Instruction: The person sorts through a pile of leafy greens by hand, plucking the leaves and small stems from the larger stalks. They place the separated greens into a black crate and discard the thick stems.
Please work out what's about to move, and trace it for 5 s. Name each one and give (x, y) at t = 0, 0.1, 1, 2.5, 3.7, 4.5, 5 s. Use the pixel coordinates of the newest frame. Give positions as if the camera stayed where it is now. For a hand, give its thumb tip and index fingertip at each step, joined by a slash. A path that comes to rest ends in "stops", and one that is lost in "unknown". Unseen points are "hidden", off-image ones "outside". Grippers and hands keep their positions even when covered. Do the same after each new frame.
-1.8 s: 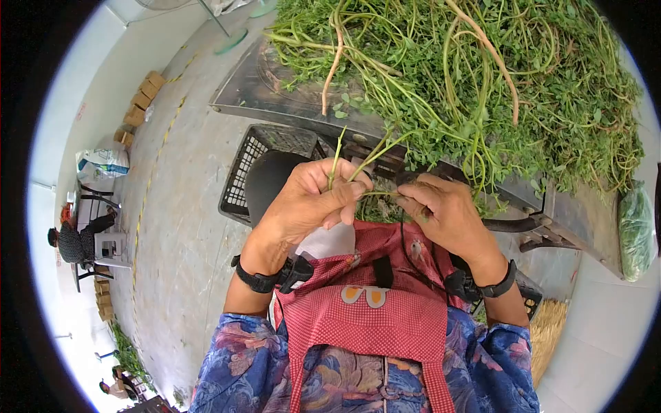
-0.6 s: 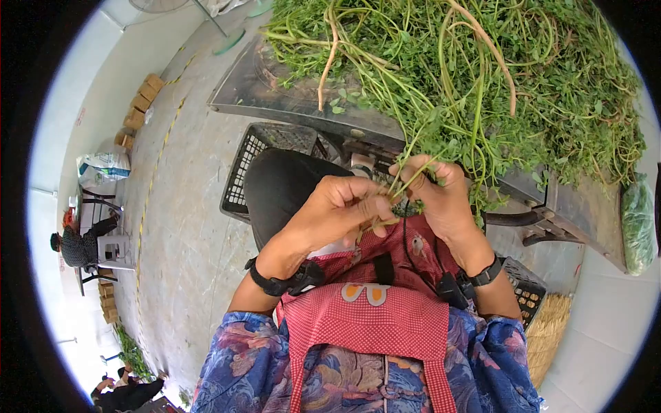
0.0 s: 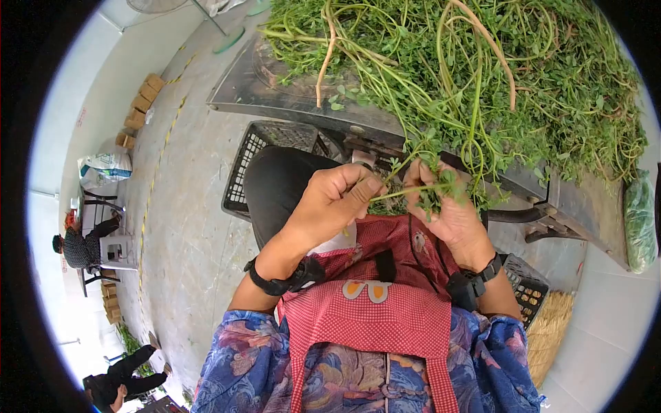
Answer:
forked green stalk: (384, 191) (384, 190) (369, 175) (397, 173) hidden hidden hidden
handful of plucked leaves: (434, 198) (438, 193) (450, 195) (490, 192) (520, 151) hidden hidden
thick tan branching stalk: (330, 49) (330, 49) (330, 49) (330, 49) (330, 49) (335, 12) (335, 3)
left hand: (375, 182)/(382, 195) (378, 184)/(379, 193) (359, 179)/(358, 188) (389, 184)/(382, 184) (234, 160)/(231, 162) (343, 23)/(347, 30) outside/(364, 13)
right hand: (426, 165)/(416, 169) (424, 172)/(415, 162) (459, 164)/(441, 170) (504, 135)/(489, 148) (532, 92)/(523, 123) (383, 8)/(377, 14) outside/(378, 0)

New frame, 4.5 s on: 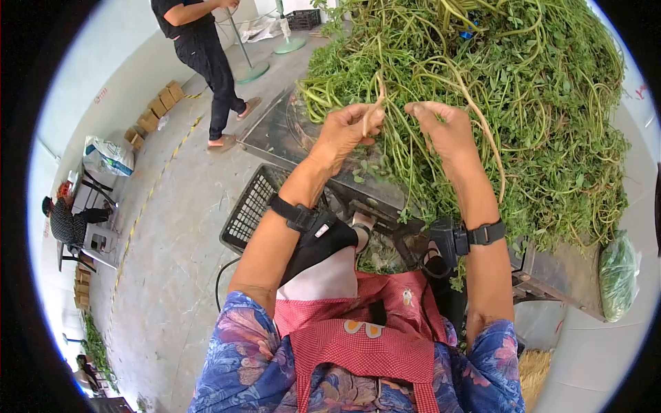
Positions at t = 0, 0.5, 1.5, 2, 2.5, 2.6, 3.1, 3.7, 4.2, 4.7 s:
handful of plucked leaves: hidden hidden hidden hidden hidden hidden hidden (458, 219) (433, 251) (429, 237)
thick tan branching stalk: (379, 101) (381, 94) (423, 120) (434, 125) (440, 128) (440, 128) (423, 134) stops
thin leafy green sprig: hidden hidden (390, 154) (387, 150) (385, 160) (376, 133) (399, 122) (403, 152) (426, 180) (435, 196)
left hand: (384, 114)/(383, 116) (393, 94)/(399, 106) (410, 122)/(414, 127) (405, 110)/(410, 115) (415, 107)/(414, 113) (397, 94)/(408, 101) (403, 90)/(417, 92) (403, 107)/(412, 109) (427, 138)/(432, 137) (436, 174)/(441, 178)
right hand: (417, 110)/(410, 111) (418, 88)/(413, 98) (410, 95)/(419, 108) (424, 99)/(425, 115) (431, 92)/(432, 114) (428, 91)/(430, 113) (401, 136)/(402, 136) (460, 177)/(451, 185) (428, 218)/(417, 216) (432, 214)/(432, 223)

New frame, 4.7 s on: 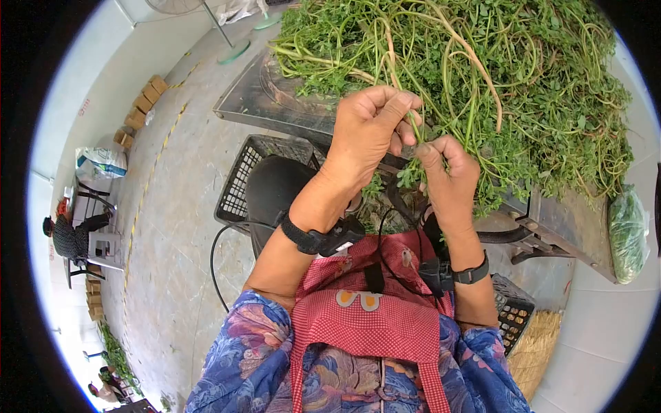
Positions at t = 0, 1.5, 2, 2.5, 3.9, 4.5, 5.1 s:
handful of plucked leaves: (415, 176) (429, 196) (419, 197) (431, 180) hidden (423, 164) (429, 162)
thick tan branching stalk: (391, 57) (391, 57) (391, 57) (391, 57) (412, 65) (398, 60) (398, 60)
thin leafy green sprig: (414, 126) (349, 98) (382, 118) (268, 93) hidden hidden hidden
long branched leafy stalk: hidden (373, 115) (373, 115) (373, 115) (376, 107) (381, 126) (389, 138)
left hand: (410, 97)/(418, 104) (323, 80)/(338, 80) (370, 95)/(382, 101) (232, 81)/(253, 75) (383, 79)/(393, 82) (388, 92)/(399, 102) (402, 103)/(420, 110)
right hand: (414, 148)/(417, 160) (425, 165)/(420, 172) (400, 163)/(390, 162) (430, 144)/(420, 147) (414, 43)/(420, 45) (404, 127)/(397, 128) (416, 116)/(406, 120)

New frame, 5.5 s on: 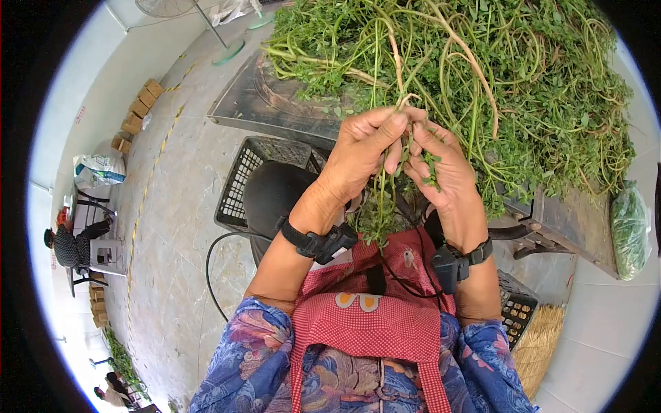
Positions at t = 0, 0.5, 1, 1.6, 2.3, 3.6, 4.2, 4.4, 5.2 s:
handful of plucked leaves: (431, 169) (429, 176) (431, 182) (432, 182) (437, 175) (438, 196) (416, 206) (413, 205) (429, 193)
long branched leafy stalk: (393, 147) (392, 149) (396, 153) (390, 150) (386, 150) (392, 148) (390, 150) (388, 149) (368, 137)
left hand: (403, 114)/(422, 117) (393, 113)/(416, 119) (405, 122)/(422, 128) (395, 117)/(413, 128) (396, 115)/(407, 123) (400, 124)/(405, 136) (396, 122)/(402, 132) (393, 117)/(399, 127) (351, 94)/(372, 106)
right hand: (422, 120)/(408, 123) (412, 132)/(400, 131) (411, 139)/(401, 138) (419, 145)/(408, 143) (430, 135)/(425, 140) (437, 150)/(426, 158) (400, 169)/(393, 164) (394, 175)/(390, 172) (428, 147)/(418, 163)

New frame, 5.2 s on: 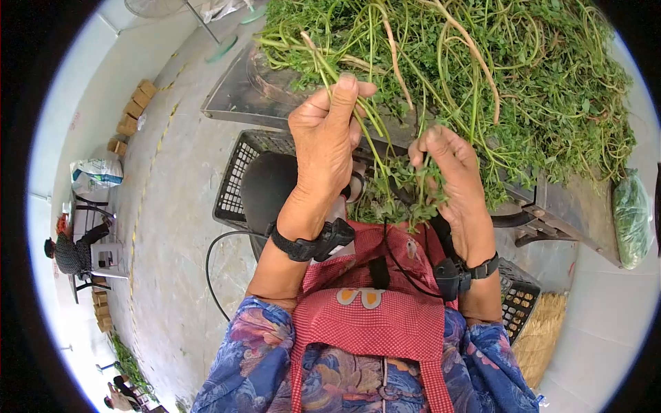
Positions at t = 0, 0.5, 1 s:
long branched leafy stalk: (366, 122) (371, 127) (367, 142)
left hand: (346, 78)/(369, 90) (354, 80)/(375, 95) (369, 130)/(386, 131)
right hand: (429, 131)/(418, 149) (392, 162)/(389, 165) (404, 139)/(397, 148)

